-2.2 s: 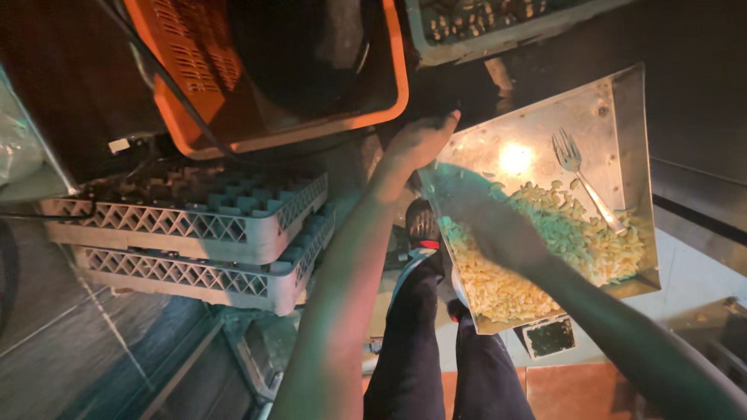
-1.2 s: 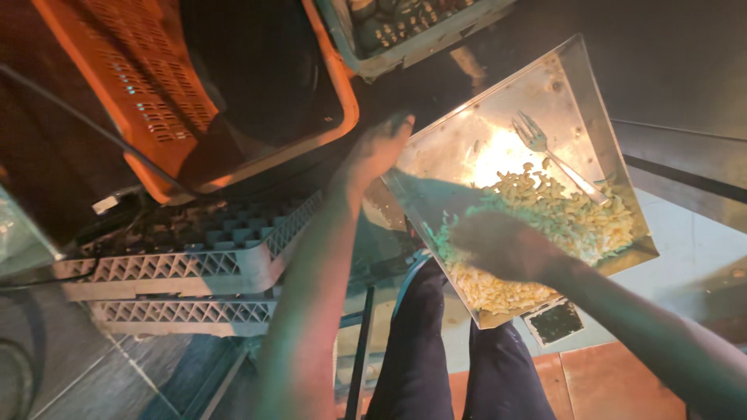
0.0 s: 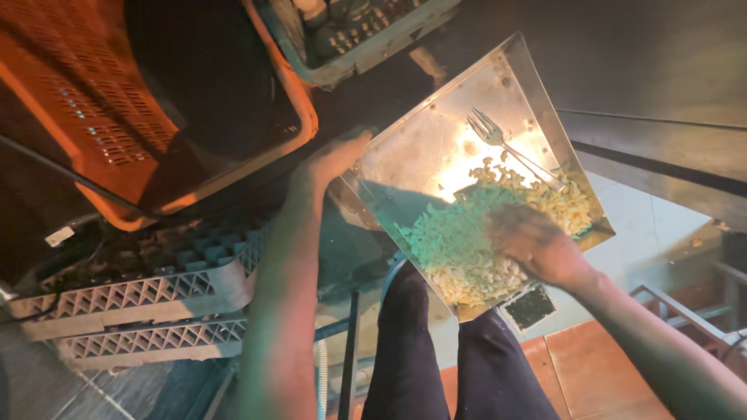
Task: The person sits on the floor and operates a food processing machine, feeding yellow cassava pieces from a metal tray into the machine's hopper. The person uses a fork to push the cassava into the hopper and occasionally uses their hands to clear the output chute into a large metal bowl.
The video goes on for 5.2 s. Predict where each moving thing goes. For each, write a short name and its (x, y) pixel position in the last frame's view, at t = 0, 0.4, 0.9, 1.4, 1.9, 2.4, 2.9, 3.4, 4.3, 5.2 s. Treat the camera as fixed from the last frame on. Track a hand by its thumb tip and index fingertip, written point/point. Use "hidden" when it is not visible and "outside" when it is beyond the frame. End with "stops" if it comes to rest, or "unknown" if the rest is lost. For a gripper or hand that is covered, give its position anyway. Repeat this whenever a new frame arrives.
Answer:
handful of yellow cassava pieces: hidden hidden (437, 236) (438, 272) (443, 308) hidden hidden hidden hidden hidden
handful of yellow cassava pieces: hidden hidden hidden hidden hidden hidden (426, 233) (428, 262) (447, 281) hidden
left hand: (365, 133)/(362, 129) (343, 110)/(326, 88) (406, 229)/(397, 205) (413, 273)/(416, 250) (429, 327)/(435, 298) (427, 277)/(430, 256) (409, 239)/(406, 218) (403, 255)/(408, 238) (425, 287)/(432, 260) (403, 229)/(408, 210)
right hand: (505, 253)/(494, 227) (528, 224)/(541, 197) (456, 221)/(462, 200) (466, 262)/(444, 234) (473, 318)/(451, 287) (451, 243)/(454, 237) (437, 218)/(427, 201) (447, 250)/(435, 233) (461, 260)/(452, 246) (431, 212)/(423, 206)

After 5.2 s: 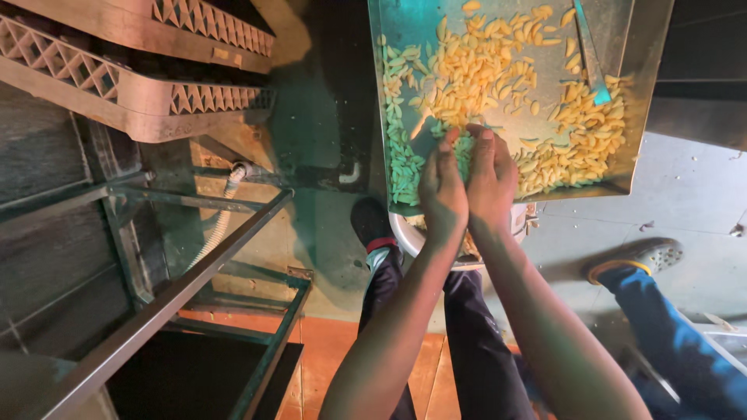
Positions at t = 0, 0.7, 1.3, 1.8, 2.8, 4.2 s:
handful of yellow cassava pieces: (465, 154) (505, 233) (490, 257) (482, 252) hidden hidden
left hand: (444, 151)/(454, 133) (462, 235)/(494, 223) (462, 263)/(485, 249) (472, 272)/(478, 223) (431, 243)/(424, 198) (433, 57)/(433, 32)
right hand: (487, 139)/(471, 137) (570, 217)/(534, 218) (524, 275)/(504, 257) (509, 241)/(512, 232) (454, 247)/(462, 210) (509, 282)/(495, 269)

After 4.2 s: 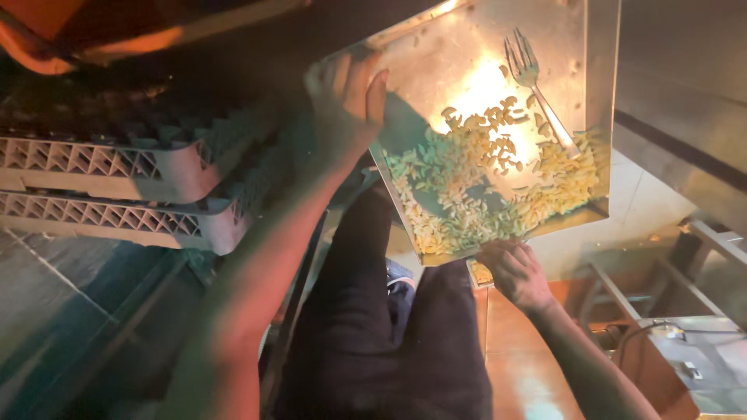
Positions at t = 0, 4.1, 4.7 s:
metal fork: (540, 99) (568, 214) (536, 203)
left hand: (381, 75)/(375, 53) (346, 4)/(335, 27) outside/(322, 12)
right hand: (496, 263)/(480, 254) (547, 224)/(556, 216) (488, 227)/(525, 222)

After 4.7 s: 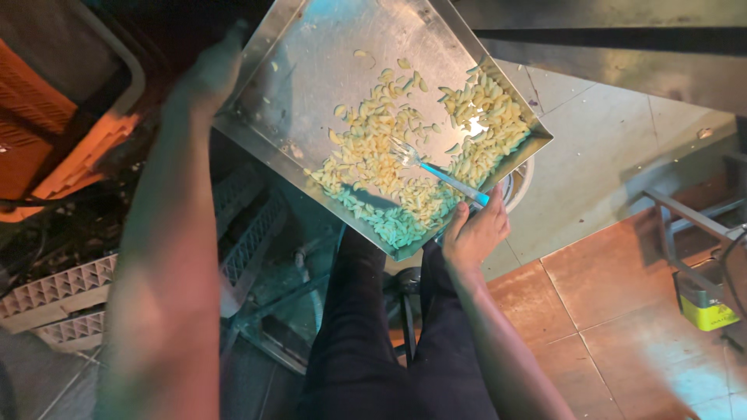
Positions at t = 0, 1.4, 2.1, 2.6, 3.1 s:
metal fork: (437, 173) (508, 246) (491, 245) (477, 244) (492, 243)
left hand: (237, 28)/(248, 57) (226, 41)/(229, 54) (226, 47)/(223, 50) (214, 43)/(211, 49) (218, 40)/(215, 39)
right hand: (462, 203)/(501, 186) (538, 261)/(538, 254) (499, 255)/(490, 236) (485, 260)/(478, 260) (527, 259)/(530, 249)

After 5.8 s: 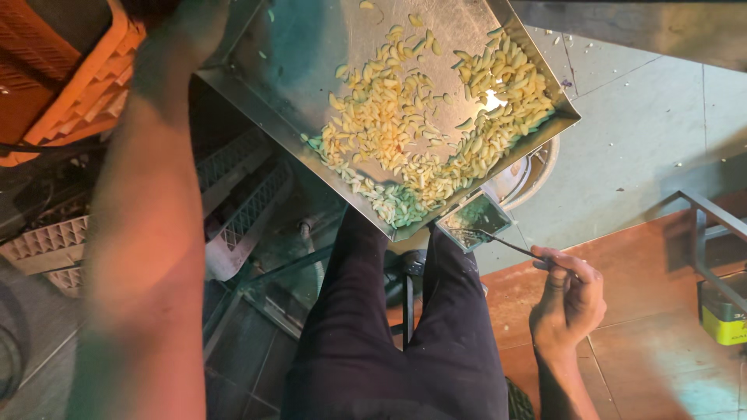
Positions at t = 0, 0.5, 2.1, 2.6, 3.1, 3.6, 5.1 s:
metal fork: (514, 247) (523, 244) (502, 262) (503, 252) (497, 249) (501, 241) (516, 260)
left hand: (215, 7)/(202, 6) outside (213, 10)/outside (231, 5)/(216, 12) (223, 4)/(194, 13) (215, 8)/(183, 9) (202, 27)/(185, 20)
right hand: (555, 267)/(556, 259) (538, 269)/(535, 261) (542, 291)/(541, 285) (542, 271)/(542, 254) (516, 270)/(512, 256) (530, 263)/(524, 243) (560, 286)/(563, 277)

